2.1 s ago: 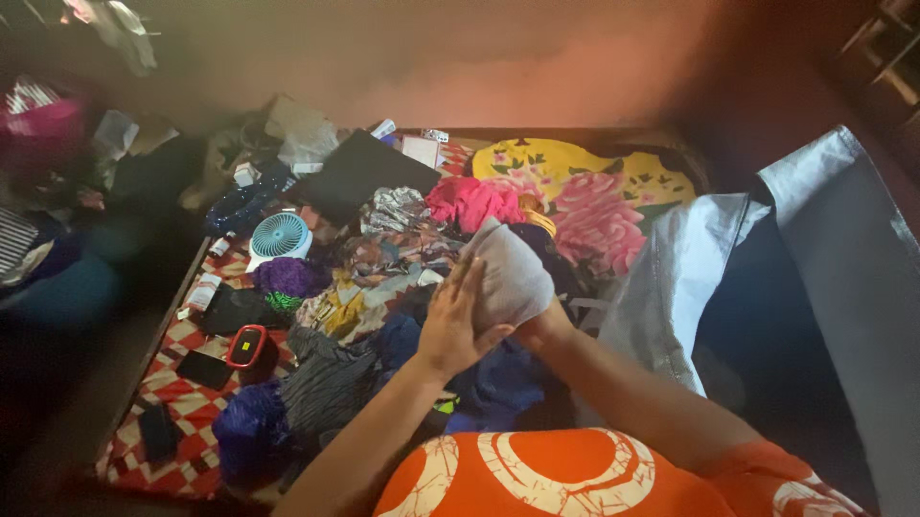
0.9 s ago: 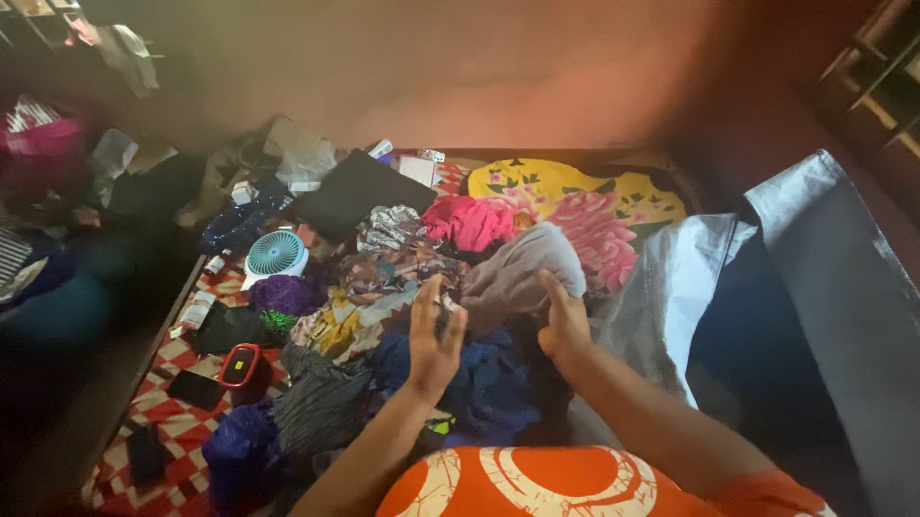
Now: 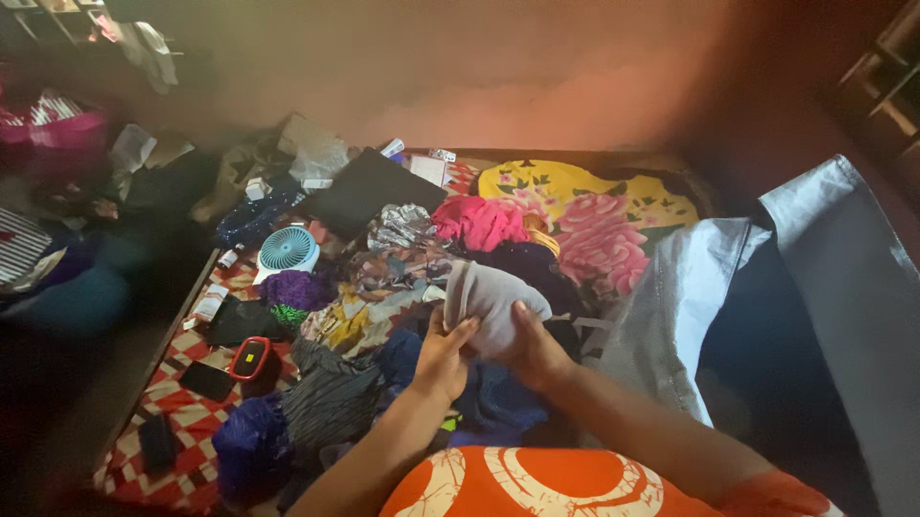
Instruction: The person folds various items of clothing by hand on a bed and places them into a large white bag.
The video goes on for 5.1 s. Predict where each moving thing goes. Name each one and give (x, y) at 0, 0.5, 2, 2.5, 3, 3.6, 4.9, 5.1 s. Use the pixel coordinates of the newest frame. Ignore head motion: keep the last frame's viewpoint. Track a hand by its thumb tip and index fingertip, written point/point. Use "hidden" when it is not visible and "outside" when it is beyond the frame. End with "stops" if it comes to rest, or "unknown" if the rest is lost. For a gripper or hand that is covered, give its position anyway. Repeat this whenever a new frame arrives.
light grey folded garment: (493, 306) (502, 319) (486, 331) (478, 319) (512, 338) (661, 348) hidden hidden
left hand: (472, 322)/(459, 300) (487, 326)/(469, 284) (450, 298)/(448, 301) (523, 362)/(519, 311) (504, 340)/(470, 280) (651, 354)/(641, 310) (698, 435)/(702, 412) (718, 423)/(722, 403)
right hand: (520, 302)/(483, 301) (515, 313)/(489, 298) (504, 333)/(496, 304) (504, 331)/(489, 311) (534, 336)/(510, 321) (696, 364)/(668, 339) (715, 410)/(712, 419) (722, 400)/(722, 396)

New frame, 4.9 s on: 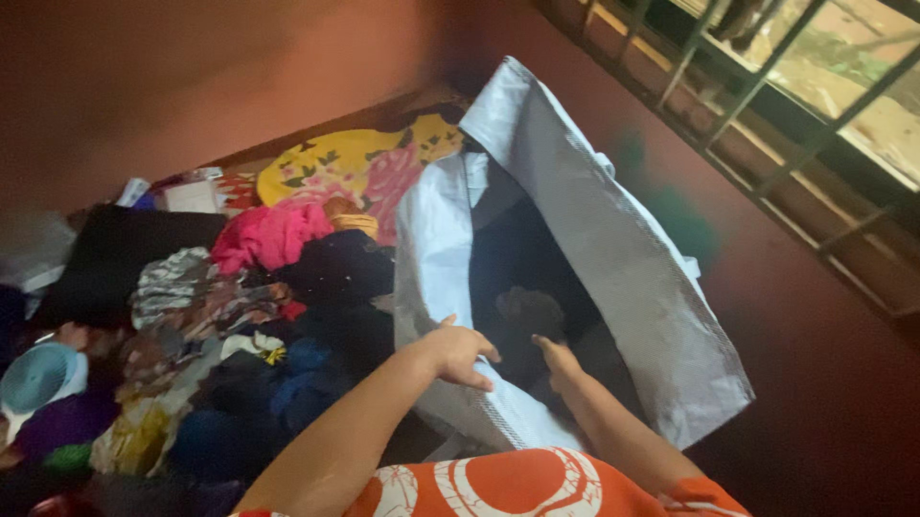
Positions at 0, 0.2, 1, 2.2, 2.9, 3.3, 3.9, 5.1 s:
cream ribbed shorts: (247, 345) (247, 345) (247, 345) (247, 345) (247, 345) (247, 345) (237, 350) (208, 390)
left hand: (487, 392)/(494, 360) (495, 374)/(499, 349) (102, 484)/(125, 465) (177, 412)/(196, 406) (260, 445)/(260, 433) (236, 414)/(240, 411) (219, 416)/(228, 414) (159, 447)/(184, 420)
right hand: (533, 334)/(541, 338) (519, 333)/(525, 325) (348, 376)/(354, 375) (246, 397)/(261, 388) (251, 403)/(259, 405) (229, 399)/(237, 402) (259, 400)/(266, 404) (184, 363)/(160, 376)

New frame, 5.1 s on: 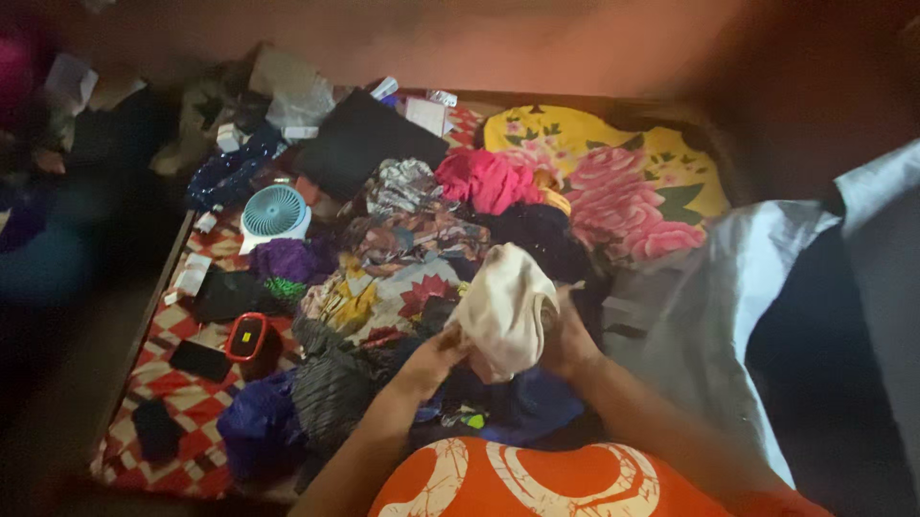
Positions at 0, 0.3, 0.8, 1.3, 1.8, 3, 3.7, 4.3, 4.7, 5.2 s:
cream ribbed shorts: (505, 312) (494, 331) (503, 336) (536, 357) (551, 351) (534, 306) (553, 275) (545, 337) (549, 148) (544, 224)
left hand: (468, 344)/(475, 327) (409, 299)/(427, 296) (467, 310)/(459, 271) (485, 319)/(484, 296) (515, 343)/(518, 307) (438, 291)/(420, 280) (461, 232)/(431, 198) (444, 305)/(418, 288) (450, 116)/(431, 98) (430, 187)/(402, 180)
right hand: (564, 293)/(513, 288) (577, 314)/(566, 308) (571, 333)/(580, 309) (585, 323)/(550, 323) (602, 325)/(589, 301) (658, 311)/(667, 297) (718, 192)/(717, 182) (691, 268)/(684, 240) (793, 79)/(837, 41) (766, 158)/(784, 134)

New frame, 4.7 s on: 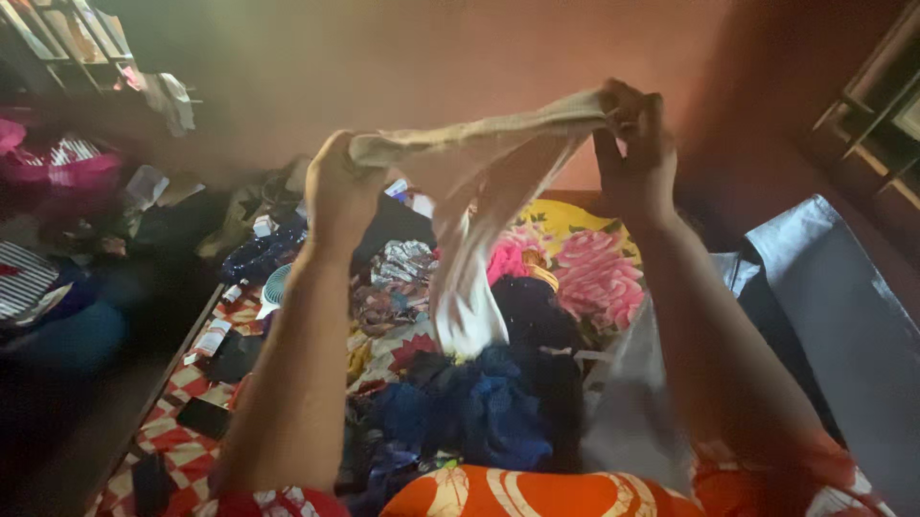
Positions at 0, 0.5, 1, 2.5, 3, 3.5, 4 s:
cream ribbed shorts: (477, 194) (476, 246) (486, 323) (509, 334) (488, 347) (483, 317) (487, 324)
left hand: (387, 162)/(376, 152) (373, 204)/(355, 200) (417, 271)/(417, 275) (502, 336)/(491, 303) (465, 341)/(471, 323) (432, 299)/(430, 272) (434, 277)/(438, 262)
right hand: (599, 133)/(613, 110) (594, 181)/(604, 167) (561, 259)/(557, 258) (528, 328)/(504, 315) (497, 355)/(500, 324) (523, 295)/(530, 288) (524, 277)/(520, 247)

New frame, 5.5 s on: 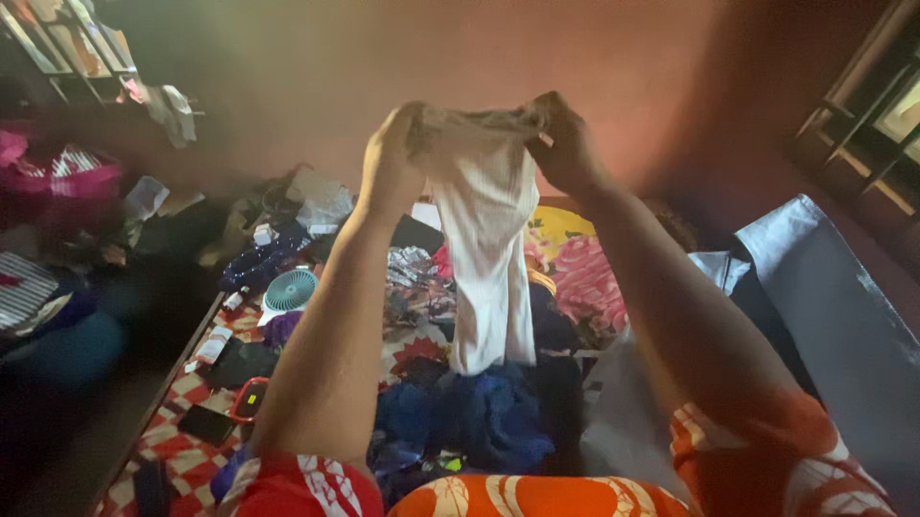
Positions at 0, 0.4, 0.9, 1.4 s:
cream ribbed shorts: (484, 230) (484, 199) (486, 246) (480, 207)
left hand: (431, 133)/(432, 104) (437, 140)/(436, 113) (435, 147)/(428, 131) (436, 174)/(427, 149)
right hand: (524, 133)/(526, 109) (527, 133)/(535, 120) (524, 159)/(525, 144) (532, 171)/(537, 152)

